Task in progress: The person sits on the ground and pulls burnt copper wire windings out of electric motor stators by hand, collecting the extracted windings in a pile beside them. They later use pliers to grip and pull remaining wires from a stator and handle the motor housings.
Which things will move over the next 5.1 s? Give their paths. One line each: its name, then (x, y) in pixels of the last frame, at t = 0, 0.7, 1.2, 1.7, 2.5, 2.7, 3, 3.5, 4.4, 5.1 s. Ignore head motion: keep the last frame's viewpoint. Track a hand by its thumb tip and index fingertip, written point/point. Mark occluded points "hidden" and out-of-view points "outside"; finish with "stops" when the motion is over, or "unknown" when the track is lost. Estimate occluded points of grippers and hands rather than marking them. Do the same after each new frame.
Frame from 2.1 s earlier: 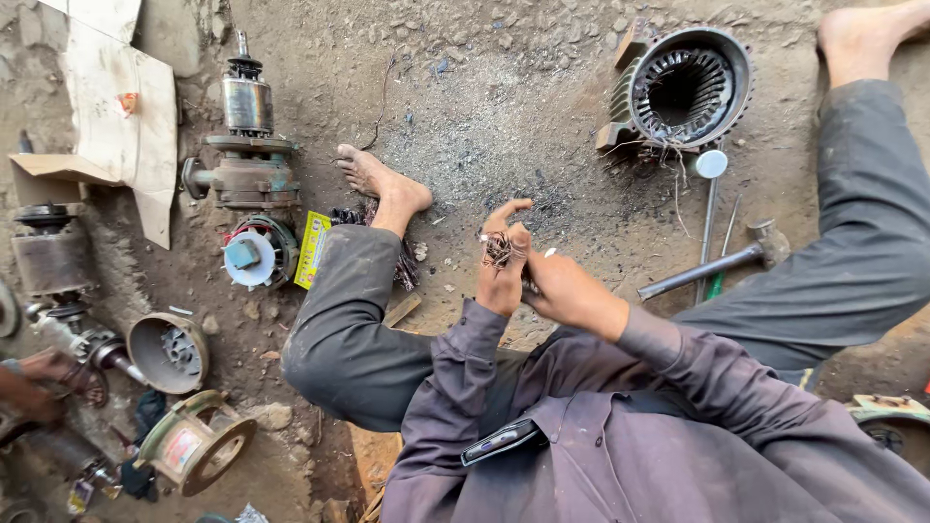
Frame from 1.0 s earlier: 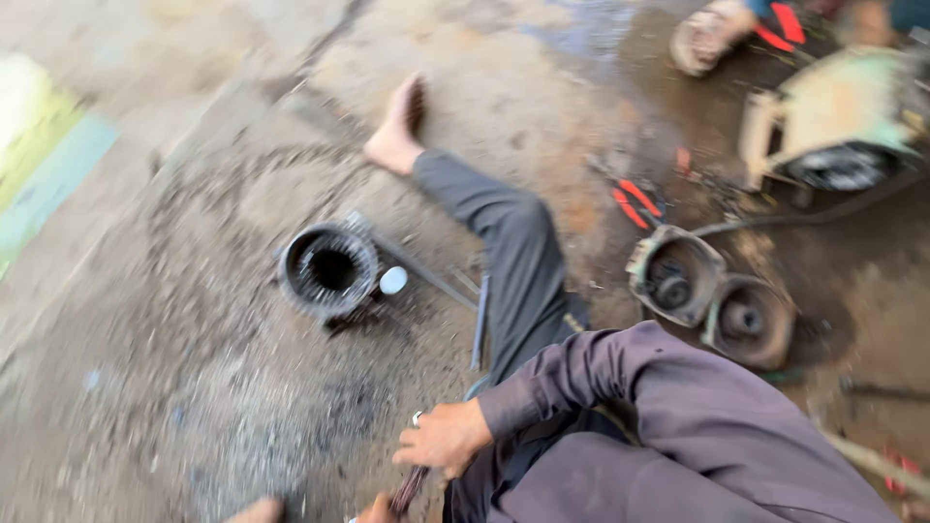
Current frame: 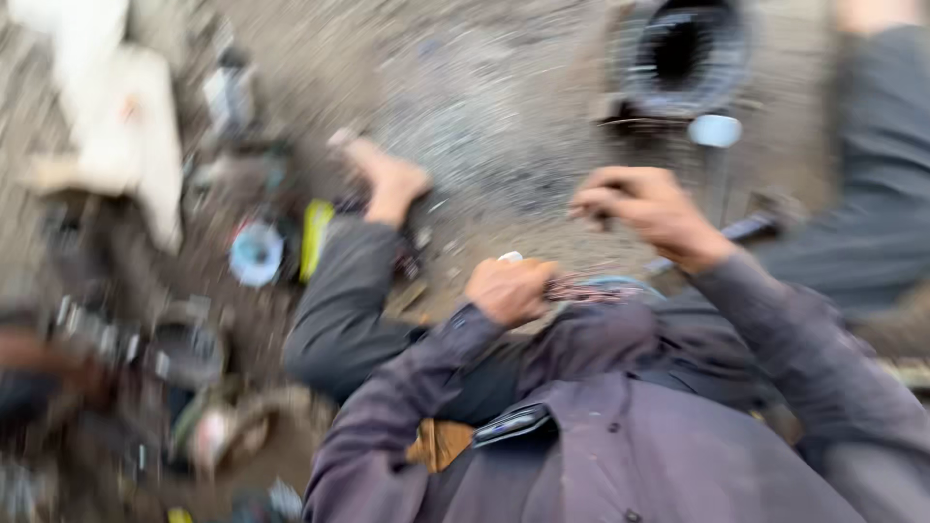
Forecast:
bundle of burnt copper wire: (573, 291) (561, 233) (494, 193) (528, 200) (550, 226) (560, 224) (573, 250) (580, 260) (556, 204) (543, 233)
left hand: (545, 297)/(547, 280) (548, 258)/(542, 255) (518, 211)/(521, 229) (555, 236)/(530, 250) (557, 240)/(532, 231) (555, 246)/(533, 225) (546, 253)/(544, 239) (555, 255)/(557, 247) (524, 211)/(526, 193) (539, 222)/(543, 216)
right hand: (591, 198)/(583, 210) (587, 321)/(561, 315) (578, 195)/(575, 211) (601, 239)/(600, 239) (542, 228)/(540, 216) (552, 197)/(531, 195) (589, 182)/(533, 185) (587, 191)/(532, 187) (553, 237)/(546, 249) (532, 229)/(525, 213)

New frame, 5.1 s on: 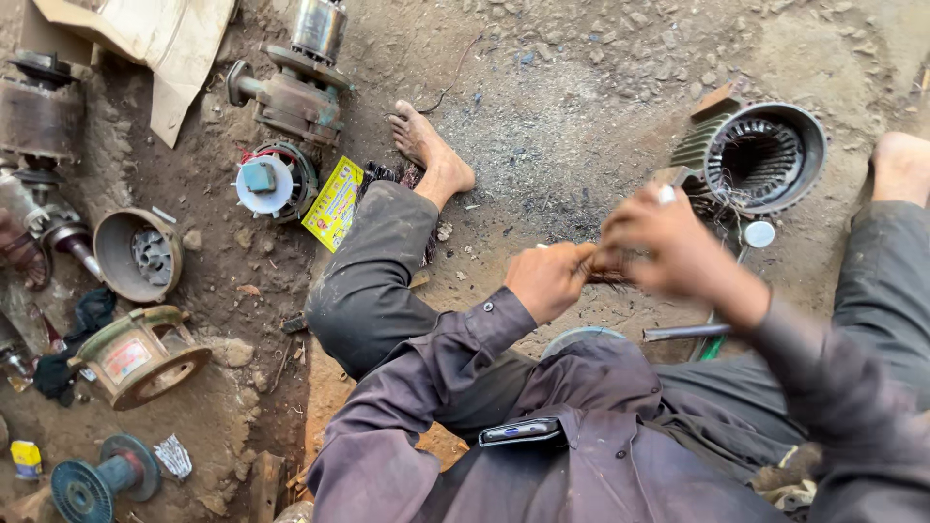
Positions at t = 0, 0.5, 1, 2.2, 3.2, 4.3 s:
bundle of burnt copper wire: (604, 270) (618, 227) (623, 230) (619, 232) (616, 262) (637, 242)
left hand: (603, 259)/(599, 255) (590, 231)/(601, 234) (589, 236)/(611, 245) (587, 226)/(608, 234) (600, 256)/(606, 291) (604, 230)/(597, 229)
right hand: (602, 263)/(601, 247) (619, 258)/(624, 250) (623, 281)/(612, 177) (605, 276)/(640, 190) (688, 278)/(599, 245) (614, 238)/(627, 219)

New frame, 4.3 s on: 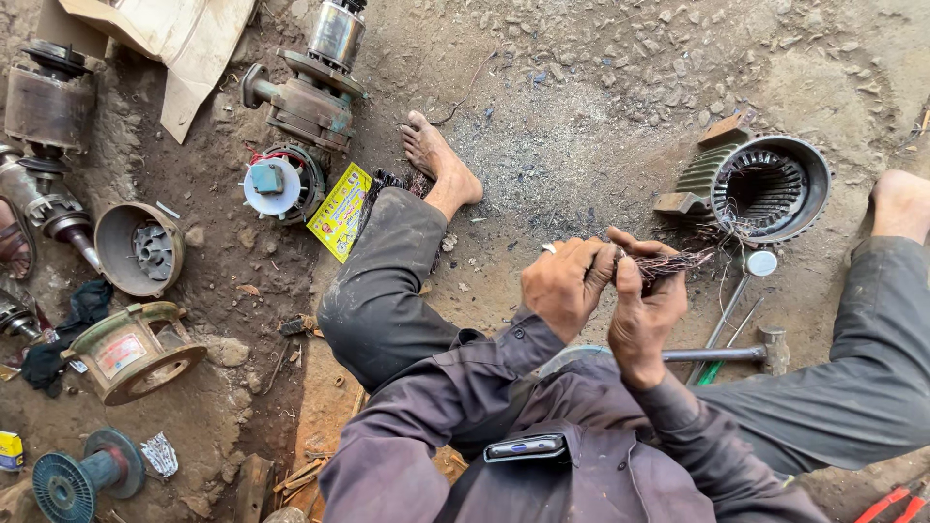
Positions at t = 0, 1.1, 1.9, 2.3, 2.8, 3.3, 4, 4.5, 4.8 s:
bundle of burnt copper wire: (648, 267) (620, 260) (598, 206) (626, 258) (650, 303) (667, 335) (629, 289) (688, 210) (688, 210)
left hand: (616, 254)/(609, 252) (612, 296)/(594, 208) (588, 164)/(567, 174) (588, 203)/(583, 209) (596, 313)/(587, 314) (652, 302)/(667, 271) (672, 225)/(677, 196) (650, 216)/(639, 199) (590, 259)/(581, 244)
right hand: (625, 262)/(638, 244) (619, 276)/(645, 266) (606, 198)/(620, 187) (608, 208)/(608, 203) (589, 318)/(596, 310) (630, 308)/(643, 301) (594, 292)/(609, 284) (785, 219)/(803, 203) (730, 200)/(734, 201)

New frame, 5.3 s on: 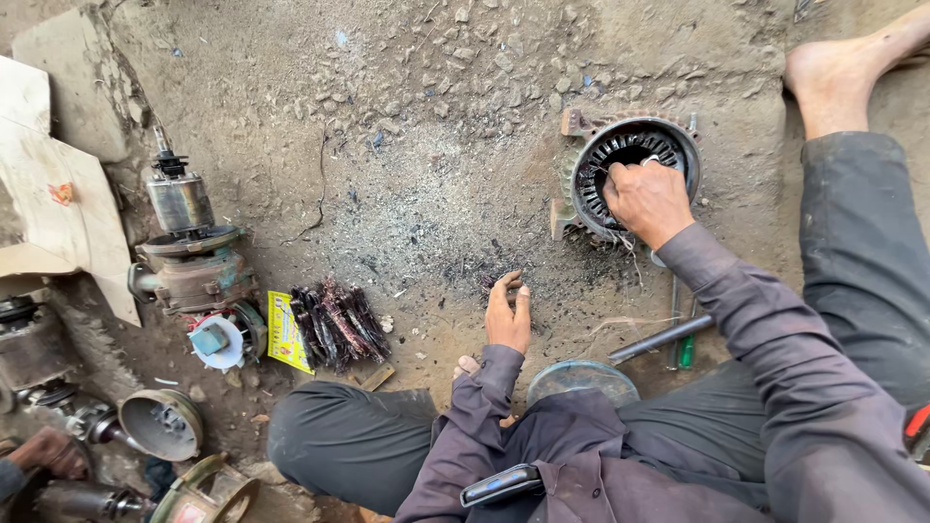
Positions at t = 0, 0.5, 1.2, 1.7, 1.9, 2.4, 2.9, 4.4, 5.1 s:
ribbed motor stator housing: (632, 176) (632, 176) (592, 178) (575, 174) (565, 172) (560, 175) (550, 170) (538, 173) (528, 158)
left hand: (524, 289)/(516, 273) (579, 217)/(548, 184) (520, 184)/(513, 161) (511, 165)/(503, 142) (509, 165)/(510, 145) (495, 178)/(489, 160) (492, 168)/(487, 143) (533, 238)/(549, 149) (486, 179)/(527, 103)
right hand: (611, 180)/(624, 188) (758, 133)/(733, 123) (667, 160)/(663, 126) (639, 166)/(632, 117) (631, 164)/(619, 119) (626, 160)/(612, 121) (593, 156)/(589, 116) (579, 239)/(587, 228) (546, 232)/(554, 218)

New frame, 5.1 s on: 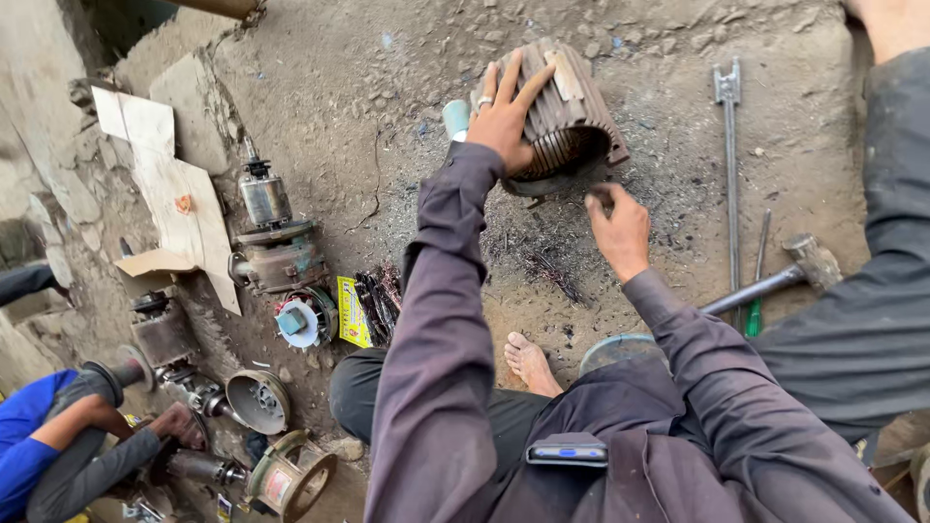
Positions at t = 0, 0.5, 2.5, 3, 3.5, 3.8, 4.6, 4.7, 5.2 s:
ribbed motor stator housing: (557, 116) (557, 117) (584, 112) (583, 112) (583, 112) (581, 106) (579, 117) stops
left hand: (524, 148)/(556, 67) (550, 116)/(552, 49) (575, 112)/(576, 66) unknown
right hand: (586, 194)/(595, 181) (580, 151)/(589, 146) (599, 195)/(607, 145) (575, 153)/(596, 152) (582, 149)/(595, 154) (583, 152)/(599, 156) (585, 160)/(597, 159) (584, 162)/(597, 160) (617, 190)/(627, 183)

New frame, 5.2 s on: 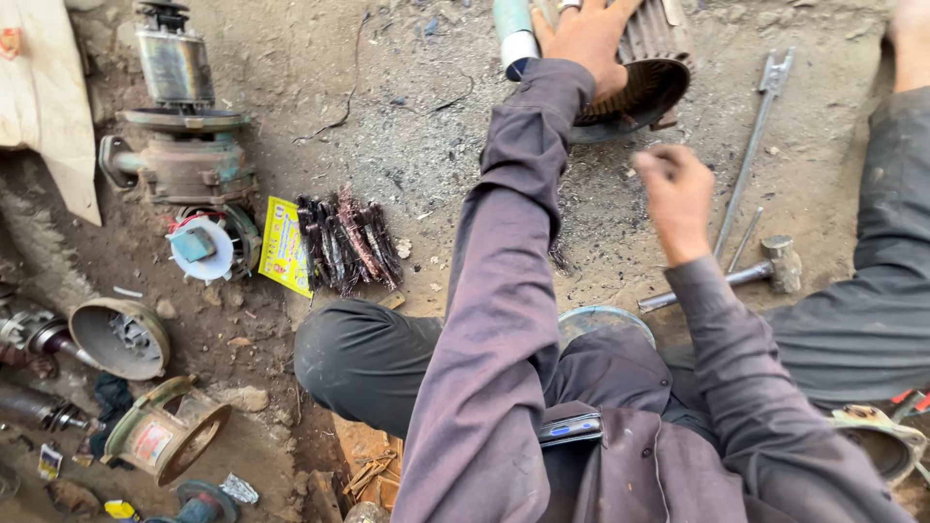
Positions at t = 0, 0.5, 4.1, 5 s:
ribbed motor stator housing: (628, 65) (606, 73) (596, 150) (607, 122)
left hand: (607, 65)/outside (597, 75)/outside (631, 227)/(622, 167) (590, 171)/(614, 35)
right hand: (642, 158)/(650, 153) outside unknown

